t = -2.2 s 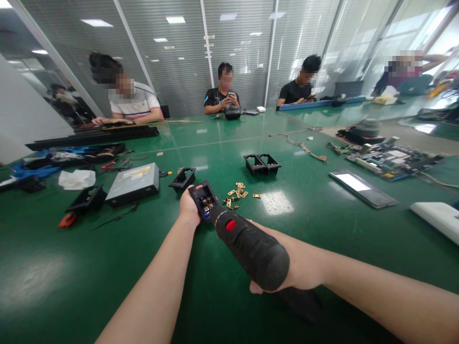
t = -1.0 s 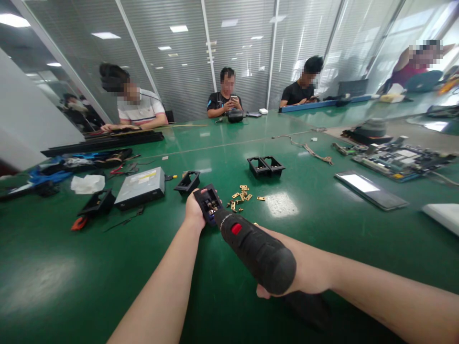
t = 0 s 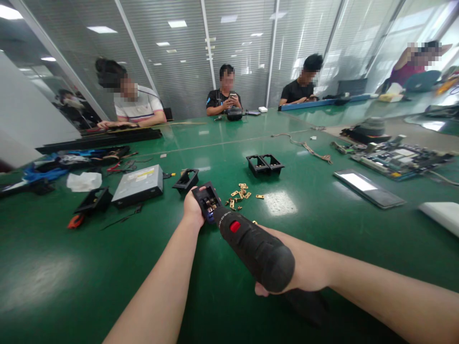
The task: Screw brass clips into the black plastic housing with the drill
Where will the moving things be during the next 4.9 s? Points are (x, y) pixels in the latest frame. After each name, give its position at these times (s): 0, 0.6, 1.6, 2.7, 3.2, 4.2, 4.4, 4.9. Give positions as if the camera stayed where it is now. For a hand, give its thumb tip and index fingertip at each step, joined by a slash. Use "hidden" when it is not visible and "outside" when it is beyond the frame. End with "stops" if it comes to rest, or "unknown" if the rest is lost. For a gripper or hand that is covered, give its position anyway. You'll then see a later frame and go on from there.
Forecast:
black cordless drill: (255, 249) (256, 249) (255, 250) (256, 249) (256, 249) (259, 248) (261, 246) (263, 242)
right hand: (262, 300)/(231, 223) (262, 299)/(230, 223) (263, 300)/(234, 247) (266, 304)/(234, 244) (262, 305)/(251, 268) (265, 311)/(260, 288) (265, 310)/(263, 286) (270, 316)/(265, 284)

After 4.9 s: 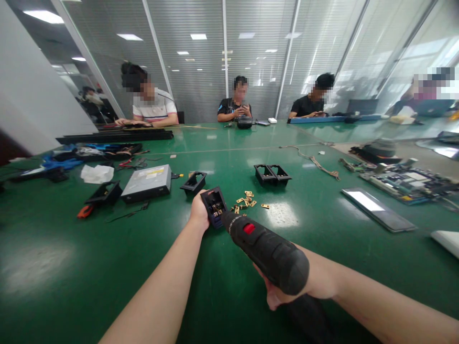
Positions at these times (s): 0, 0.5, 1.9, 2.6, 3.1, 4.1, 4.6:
right hand: (275, 329)/(270, 295) (273, 322)/(264, 283) (272, 318)/(256, 280) (273, 319)/(256, 277) (271, 318)/(263, 282) stops

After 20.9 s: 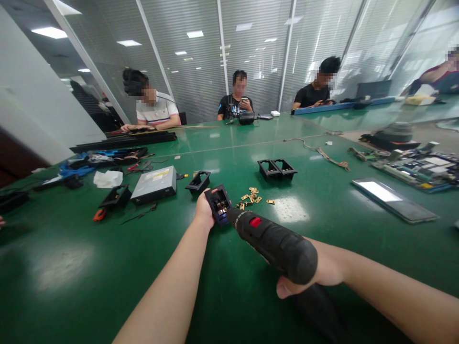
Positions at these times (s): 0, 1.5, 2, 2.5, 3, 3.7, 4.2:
black cordless drill: hidden (280, 245) (285, 238) (277, 245) (283, 237) (283, 248) (284, 256)

